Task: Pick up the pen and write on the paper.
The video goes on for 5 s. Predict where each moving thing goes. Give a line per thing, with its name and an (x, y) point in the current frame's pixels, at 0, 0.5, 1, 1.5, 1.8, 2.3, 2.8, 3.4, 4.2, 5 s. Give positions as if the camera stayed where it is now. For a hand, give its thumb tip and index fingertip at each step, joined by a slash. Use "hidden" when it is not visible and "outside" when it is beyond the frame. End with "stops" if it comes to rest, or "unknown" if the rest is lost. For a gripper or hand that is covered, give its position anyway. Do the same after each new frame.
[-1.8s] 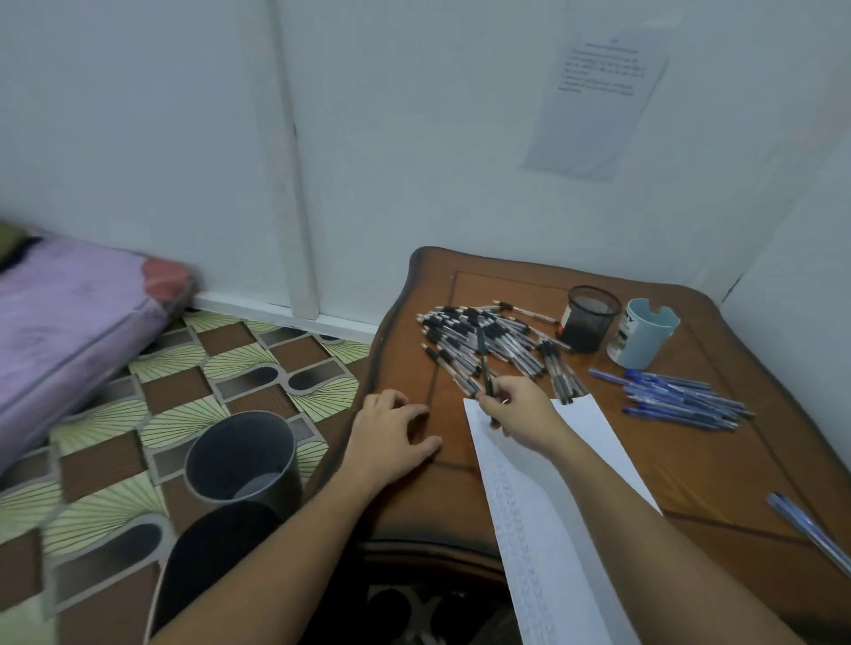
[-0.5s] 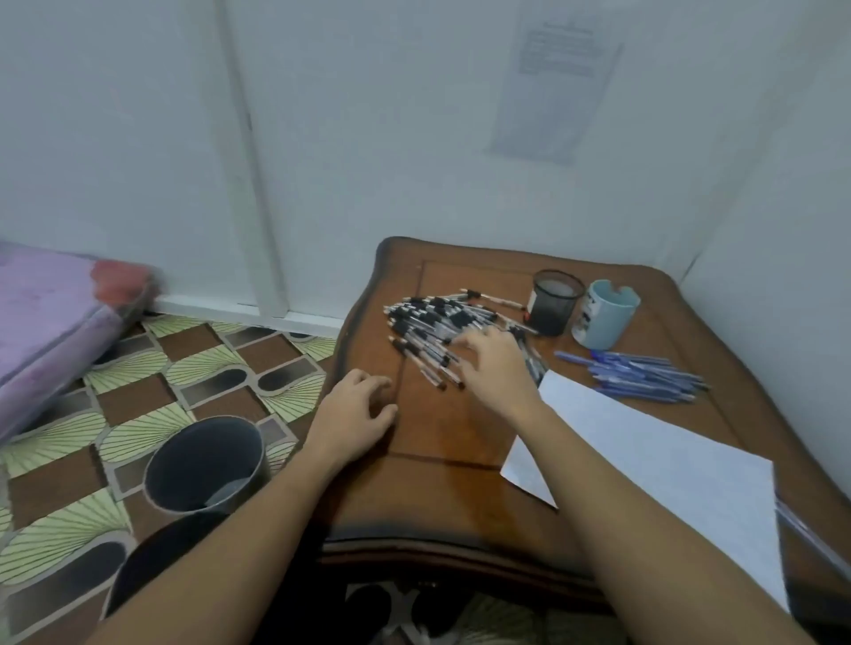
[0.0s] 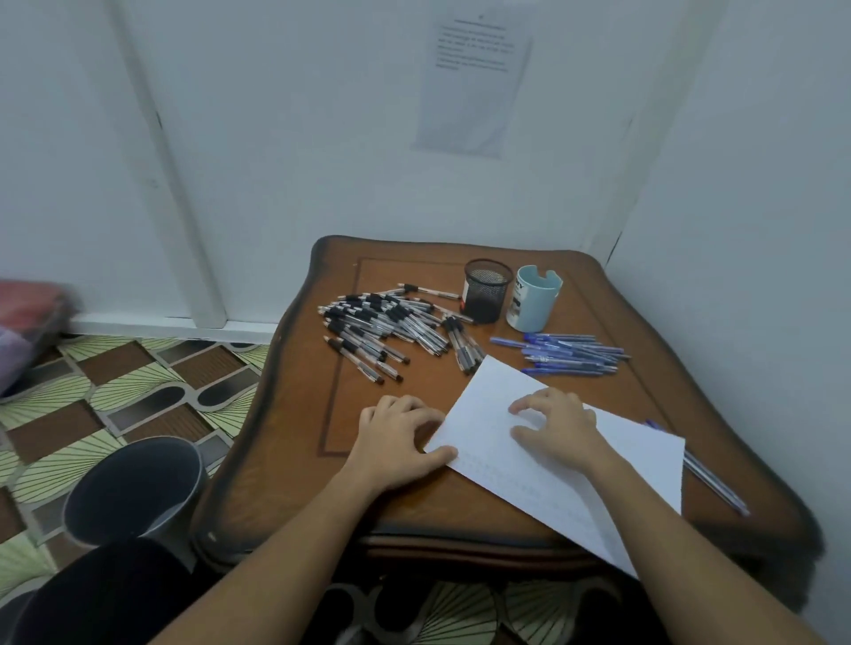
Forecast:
white sheet of paper: (558, 459) (521, 485) (520, 488) (509, 503) (520, 504) stops
blue capped pen: (561, 371) (561, 371) (549, 360) (516, 334) (478, 365) (468, 384) (466, 387) (466, 387) (466, 385) (491, 381)
left hand: (454, 439)/(445, 412) (416, 429)/(421, 415) (421, 440)/(416, 410) (422, 445)/(419, 418) stops
right hand: (511, 421)/(507, 409) (548, 391)/(529, 376) (546, 358)/(541, 351) (501, 325)/(492, 320) (477, 347)/(456, 362) (427, 385)/(445, 397) (430, 396)/(446, 406) (430, 397)/(447, 406) (434, 395)/(449, 405) (461, 369)/(459, 384)

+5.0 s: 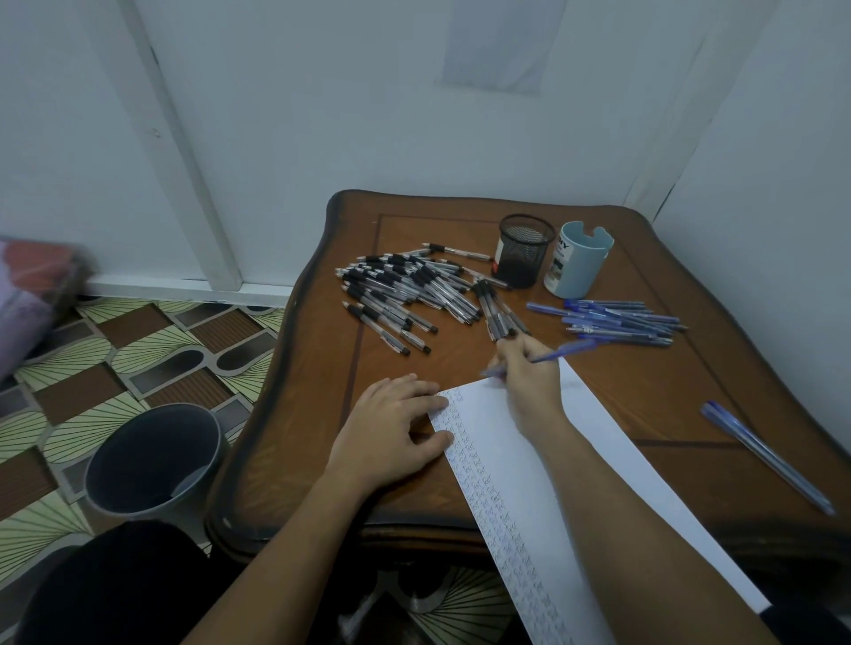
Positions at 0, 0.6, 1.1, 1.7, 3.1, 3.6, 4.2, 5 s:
blue capped pen: (540, 358) (543, 362) (768, 406) hidden (779, 453) stops
blue capped pen: hidden hidden (624, 340) (624, 340) (577, 338) (513, 368) stops
right hand: (497, 341)/(496, 358) (539, 329)/(524, 338) (735, 394)/(725, 382) (647, 350)/(625, 342) (558, 294)/(540, 297) (473, 343)/(471, 358) (465, 377)/(485, 390) (466, 377)/(486, 389)

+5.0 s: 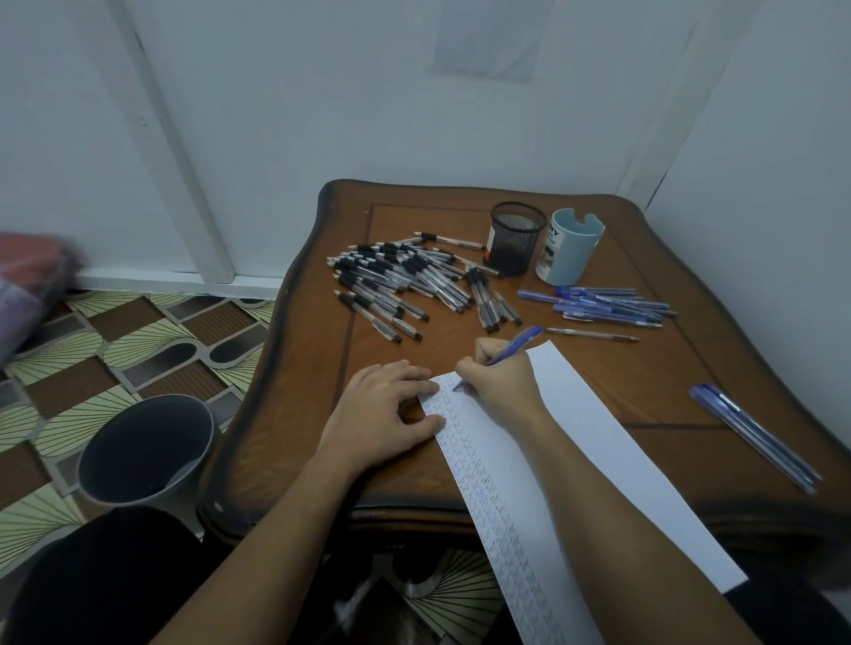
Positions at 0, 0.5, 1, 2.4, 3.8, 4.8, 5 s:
blue capped pen: (500, 356) (502, 355) (524, 350) (748, 412) (780, 436) stops
clear uncapped pen: (593, 334) (593, 334) (593, 334) (593, 334) (499, 362) stops
right hand: (458, 363)/(477, 374) (459, 363)/(477, 374) (482, 347)/(487, 359) (731, 369)/(724, 371) (458, 360)/(476, 380) stops

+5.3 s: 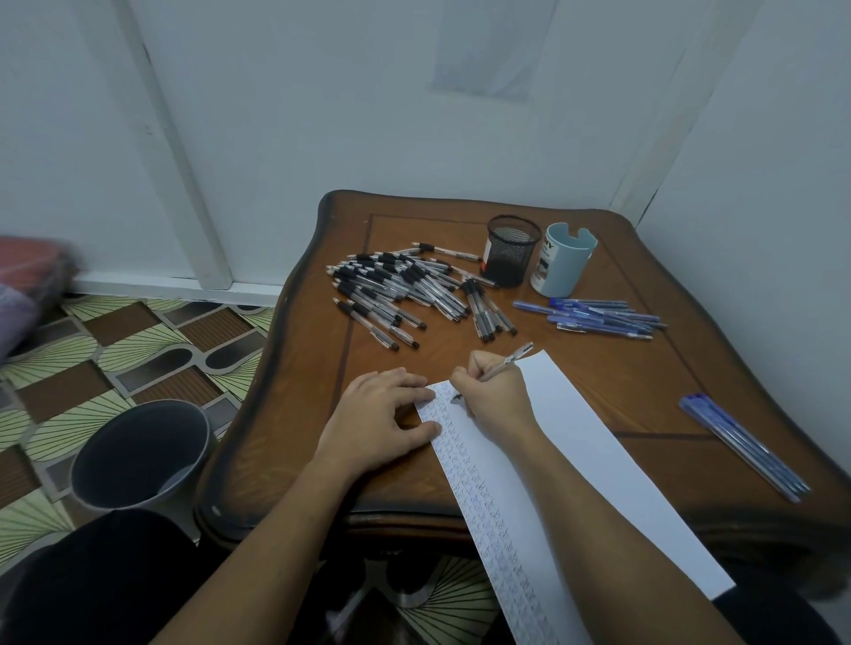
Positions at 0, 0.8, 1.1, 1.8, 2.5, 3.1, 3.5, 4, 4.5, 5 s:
white sheet of paper: (556, 485) (556, 485) (545, 454) (475, 436) (458, 421) (458, 421) (458, 421) (525, 446) (555, 448) (554, 461)
clear uncapped pen: (495, 371) (510, 358) (509, 329) (480, 337) (244, 344) (156, 380) hidden hidden hidden hidden
clear ballpoint pen: (604, 332) (604, 332) (604, 332) (604, 332) (604, 332) (604, 332) (604, 332) (604, 332) (601, 335) (580, 349)
left hand: (442, 423)/(438, 387) (438, 417)/(435, 385) (430, 395)/(422, 365) (396, 372)/(388, 357) (209, 410)/(205, 389) (148, 406)/(140, 377) (340, 374)/(335, 348) (438, 397)/(426, 366) (433, 394)/(430, 380) (428, 393)/(427, 374)
right hand: (456, 372)/(476, 389) (452, 357)/(460, 356) (479, 348)/(475, 349) (465, 360)/(461, 363) (244, 375)/(240, 350) (169, 379)/(166, 361) (361, 350)/(355, 338) (499, 391)/(499, 362) (585, 334)/(573, 319) (579, 338)/(580, 331)

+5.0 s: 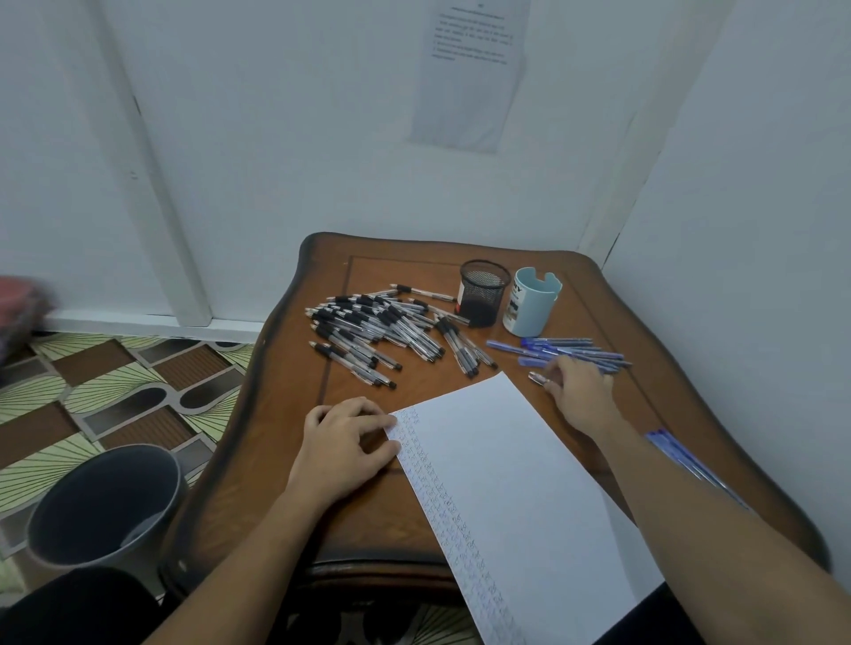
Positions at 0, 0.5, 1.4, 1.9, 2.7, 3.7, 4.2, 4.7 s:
clear ballpoint pen: (552, 386) (524, 386) (510, 386) (465, 396) (464, 400) (467, 400) (472, 399) (523, 382)
clear pen cap: (539, 379) (508, 380) (499, 383) (493, 385) (489, 383) (491, 382) (495, 380) hidden
right hand: (547, 377)/(548, 370) (513, 383)/(514, 384) (465, 364)/(467, 380) (416, 397)/(440, 410) (428, 408)/(446, 419) (430, 406)/(445, 418) (434, 405)/(448, 417) (485, 351)/(474, 374)

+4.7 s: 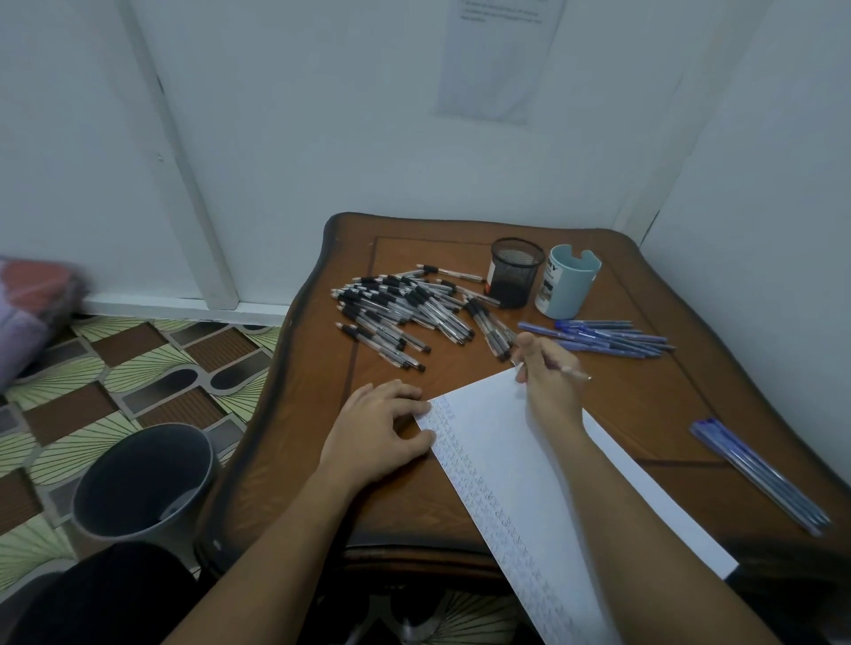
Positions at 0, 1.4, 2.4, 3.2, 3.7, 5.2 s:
clear ballpoint pen: (558, 366) (528, 386) (480, 393) (558, 391) (766, 447) (781, 464)
clear pen cap: hidden (438, 402) (438, 396) (521, 379) (733, 419) (732, 419)
blue ballpoint pen: hidden (603, 351) (603, 351) (603, 351) (603, 351) (548, 378)
blue pen cap: hidden (568, 346) (568, 346) (568, 346) (568, 346) (522, 367)
left hand: (438, 426)/(434, 397) (422, 399)/(434, 400) (417, 393)/(424, 398) (428, 415)/(433, 406) stops
right hand: (521, 331)/(508, 356) (501, 375)/(477, 372) (470, 383)/(446, 390) (579, 393)/(563, 390) (781, 459)/(771, 459) (527, 378)/(543, 367)

